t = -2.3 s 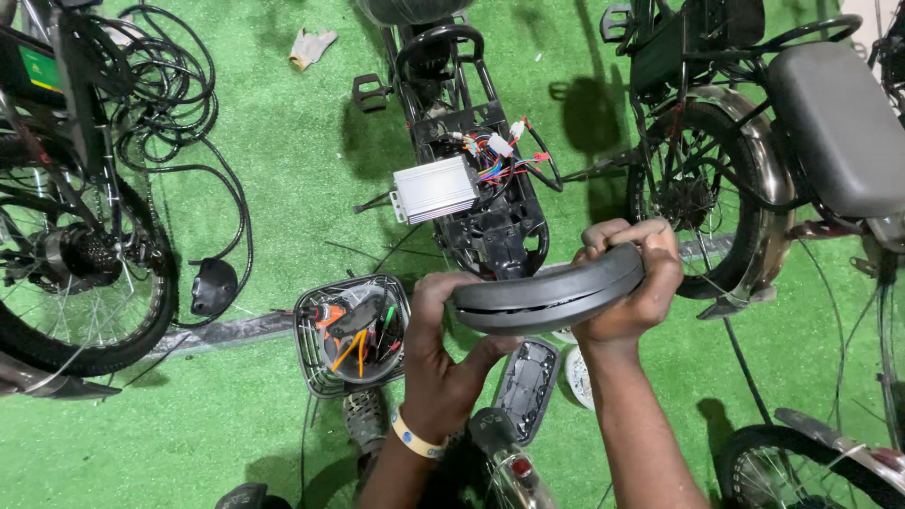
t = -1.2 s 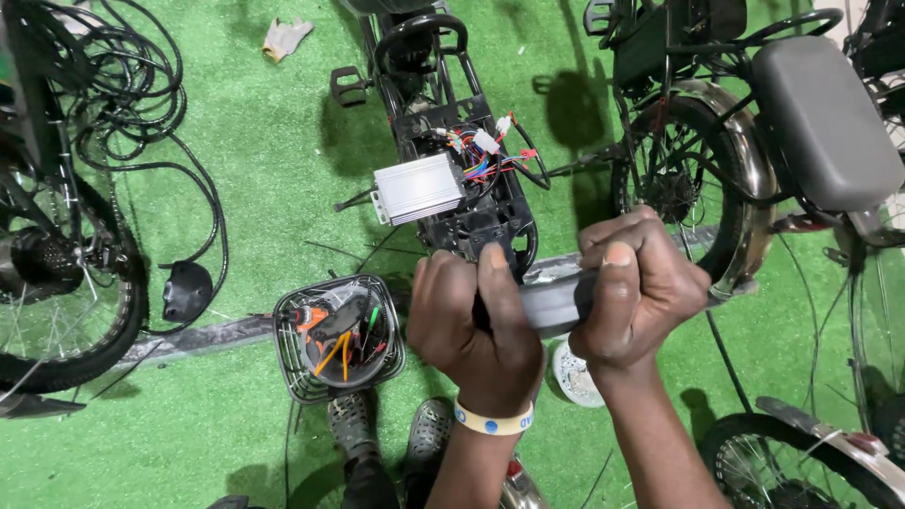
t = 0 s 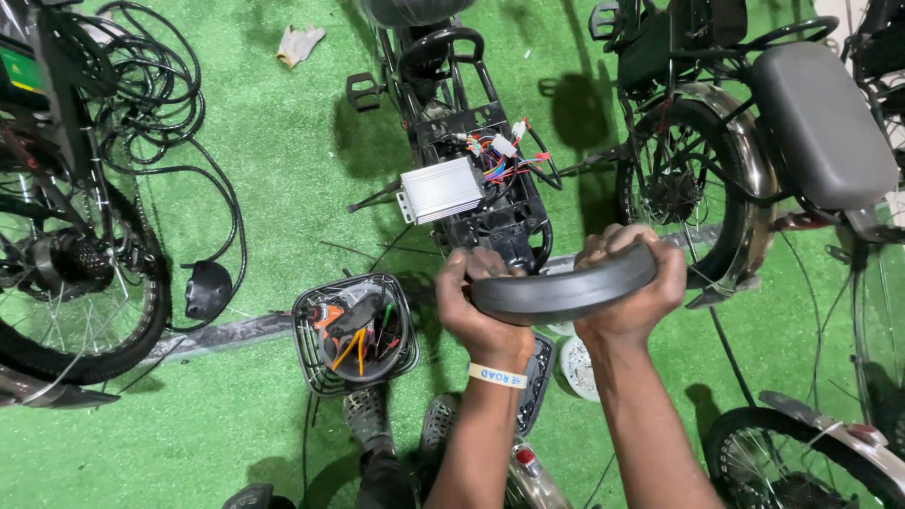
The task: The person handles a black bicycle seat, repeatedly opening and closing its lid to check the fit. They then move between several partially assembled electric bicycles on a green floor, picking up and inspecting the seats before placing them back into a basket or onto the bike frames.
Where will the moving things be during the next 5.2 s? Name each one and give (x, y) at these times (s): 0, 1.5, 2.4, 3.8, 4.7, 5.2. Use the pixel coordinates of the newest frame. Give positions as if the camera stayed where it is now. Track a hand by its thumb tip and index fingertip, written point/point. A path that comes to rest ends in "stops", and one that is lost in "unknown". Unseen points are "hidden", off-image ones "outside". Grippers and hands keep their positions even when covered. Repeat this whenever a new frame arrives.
black wire basket of tools: (355, 334) (355, 334) (331, 349) (245, 311) (260, 320) (152, 377)
black plastic backrest cover: (563, 301) (633, 320) hidden hidden hidden hidden
black plastic backrest cover: (206, 290) (206, 290) (206, 290) (213, 290) (268, 305) (189, 361)
left hand: (458, 253)/(474, 287) (362, 364)/(365, 375) (282, 361)/(281, 368) (206, 320)/(210, 326) (226, 337)/(224, 345) (129, 463)/(138, 462)
right hand: (662, 236)/(626, 256) (423, 354)/(425, 360) (372, 322)/(381, 330) (253, 262)/(257, 251) (277, 280)/(297, 271) (165, 261)/(193, 288)

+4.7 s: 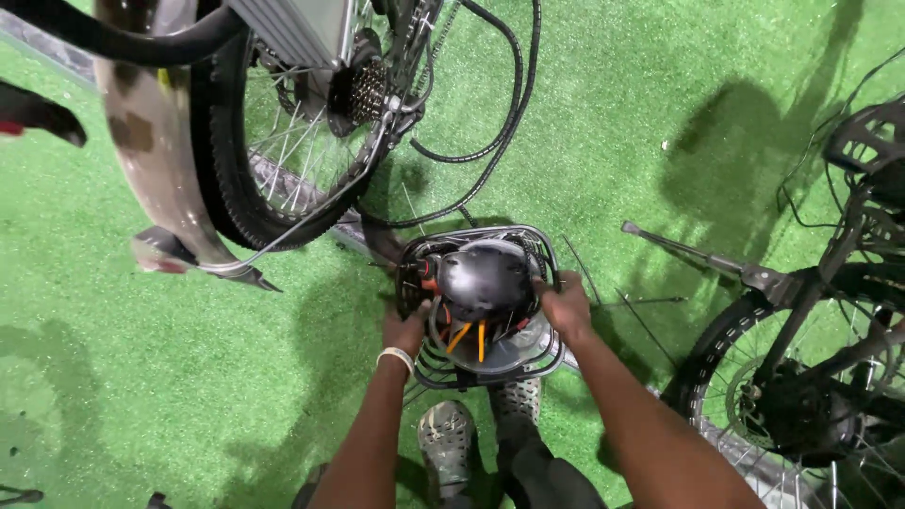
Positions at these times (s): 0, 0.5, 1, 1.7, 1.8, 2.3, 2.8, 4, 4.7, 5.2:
black wire basket of tools: (478, 308) outside hidden hidden hidden hidden hidden (213, 344) stops
black plastic backrest cover: (485, 280) outside hidden hidden hidden hidden hidden (155, 307) hidden hidden
left hand: (431, 297)/(416, 293) outside unknown
right hand: (533, 281)/(553, 279) (754, 505)/outside unknown

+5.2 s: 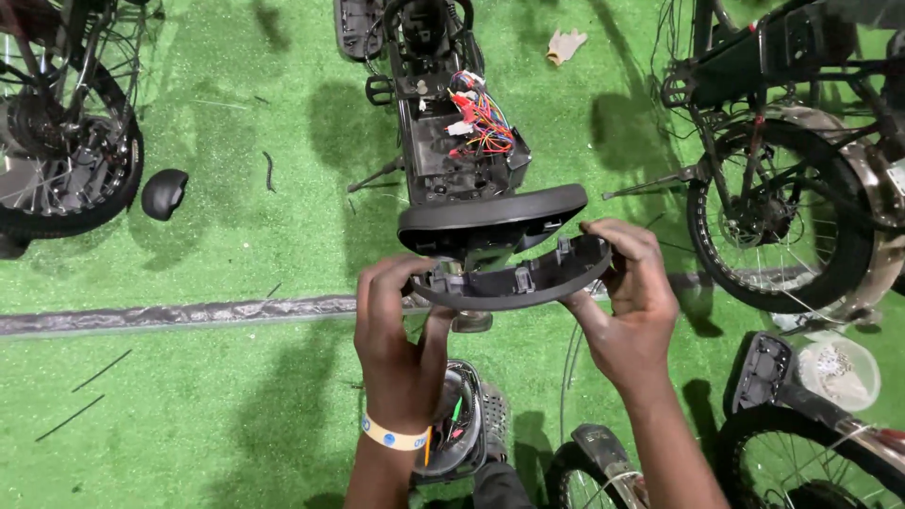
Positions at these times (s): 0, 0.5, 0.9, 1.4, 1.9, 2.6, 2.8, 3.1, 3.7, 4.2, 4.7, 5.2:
black plastic backrest cover: (515, 287) (503, 266) (504, 265) (495, 252) (477, 253) (479, 244) (485, 250) (491, 248) (486, 240) (495, 238) (473, 233) (485, 232)
left hand: (437, 299)/(430, 270) (424, 276)/(411, 251) (415, 281)/(405, 253) (421, 267)/(401, 237) (415, 260)/(401, 240) (416, 260)/(388, 236) (412, 280)/(395, 218) (407, 281)/(397, 216) (415, 251)/(402, 211) (341, 188)/(409, 211) (359, 177)/(413, 212) (387, 154)/(435, 197)
right hand: (564, 277)/(593, 230) (553, 261)/(584, 216) (557, 255)/(585, 220) (542, 268)/(598, 202) (497, 267)/(522, 229) (500, 263)/(529, 219) (514, 271)/(520, 217) (607, 183)/(577, 178) (593, 182)/(556, 195) (599, 180)/(568, 200) (538, 147)/(537, 200) (570, 148)/(540, 195)

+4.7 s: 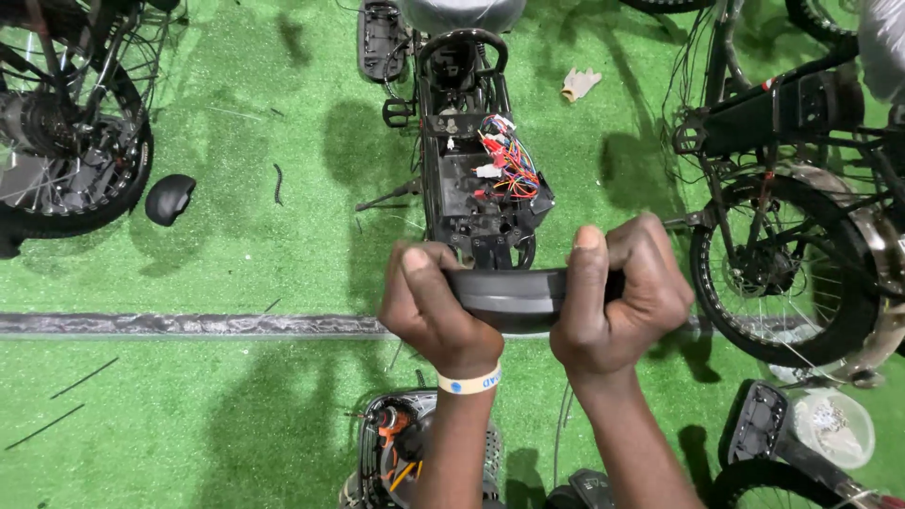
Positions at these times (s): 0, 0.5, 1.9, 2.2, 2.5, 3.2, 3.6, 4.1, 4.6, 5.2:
black wire basket of tools: (402, 450) (402, 450) (414, 455) (376, 477) (278, 476) (112, 361) (88, 329) (96, 335) (111, 314) (111, 314)
black plastic backrest cover: (168, 198) (168, 198) (168, 198) (168, 198) (168, 198) (168, 198) (168, 198) (168, 198) (168, 198) (173, 222)
left hand: (409, 247)/(457, 281) (442, 228)/(483, 270) (365, 458)/(364, 463) (310, 496)/(315, 491) outside (26, 417)/(43, 413) (9, 365)/(30, 363) (17, 339)/(35, 336) (65, 240)/(65, 241) (147, 204)/(147, 201)
right hand: (595, 232)/(585, 279) (625, 233)/(587, 273) (428, 442)/(455, 444) (404, 442)/(419, 456) (293, 432)/(319, 426) (123, 316)/(153, 319) (105, 280)/(136, 287) (137, 308)/(167, 315) (93, 236)/(112, 241) (108, 213)/(127, 214)

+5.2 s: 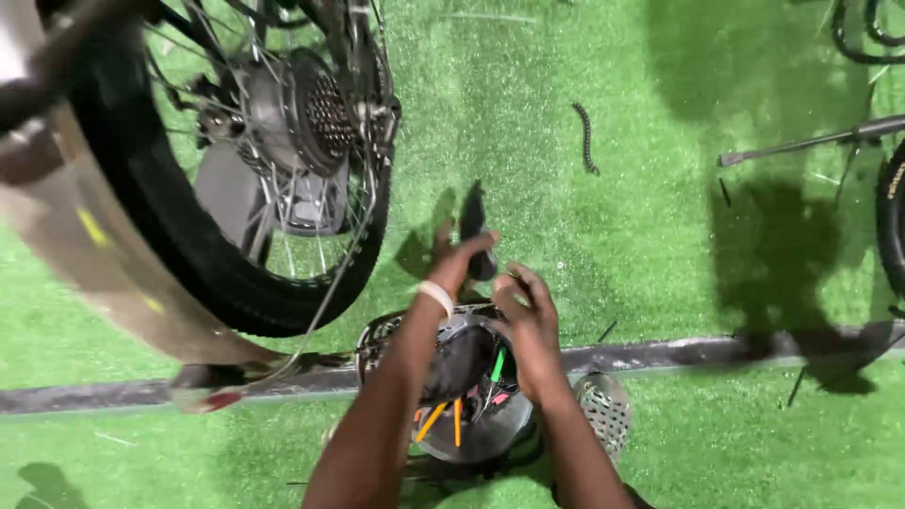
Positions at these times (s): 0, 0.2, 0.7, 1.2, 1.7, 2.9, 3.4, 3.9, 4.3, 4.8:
black plastic backrest cover: (477, 233) (475, 291) outside hidden hidden hidden hidden hidden hidden hidden
left hand: (493, 231)/(463, 215) (482, 310)/(486, 303) outside unknown
right hand: (498, 285)/(506, 271) (462, 384)/(473, 330) unknown

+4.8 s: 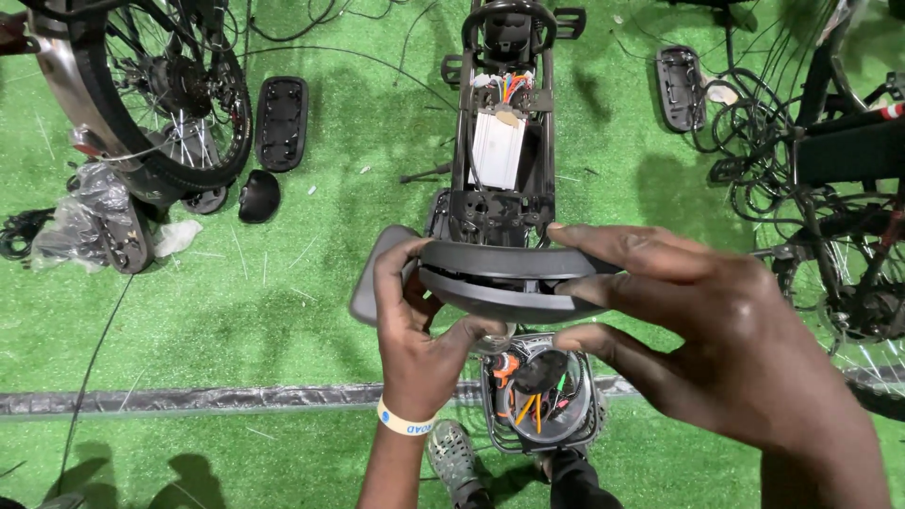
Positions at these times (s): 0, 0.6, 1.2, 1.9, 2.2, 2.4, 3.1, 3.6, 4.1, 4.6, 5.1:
black wire basket of tools: (539, 394) (539, 394) (539, 394) (539, 394) (539, 394) (539, 394) (539, 394) (539, 394) (544, 393) (596, 502) outside
black plastic backrest cover: (512, 300) (519, 302) (520, 296) (496, 287) (500, 283) (499, 285) (524, 291) (532, 290) stops
left hand: (504, 316)/(425, 244) (505, 325)/(423, 247) (359, 234)/(421, 253) (384, 226)/(427, 246) (409, 204)/(433, 252) (405, 203)/(445, 244) (401, 219)/(442, 255) (508, 400)/(503, 417) (514, 387)/(499, 393) outside/(503, 490) outside
right hand: (568, 345)/(562, 293) (669, 276)/(614, 254) (645, 250)/(615, 262) (575, 190)/(575, 266) (576, 202)/(572, 274) (582, 219)/(574, 269) (642, 228)/(597, 259) (542, 393)/(545, 406) (575, 393)/(591, 393) (698, 467)/(715, 508) outside

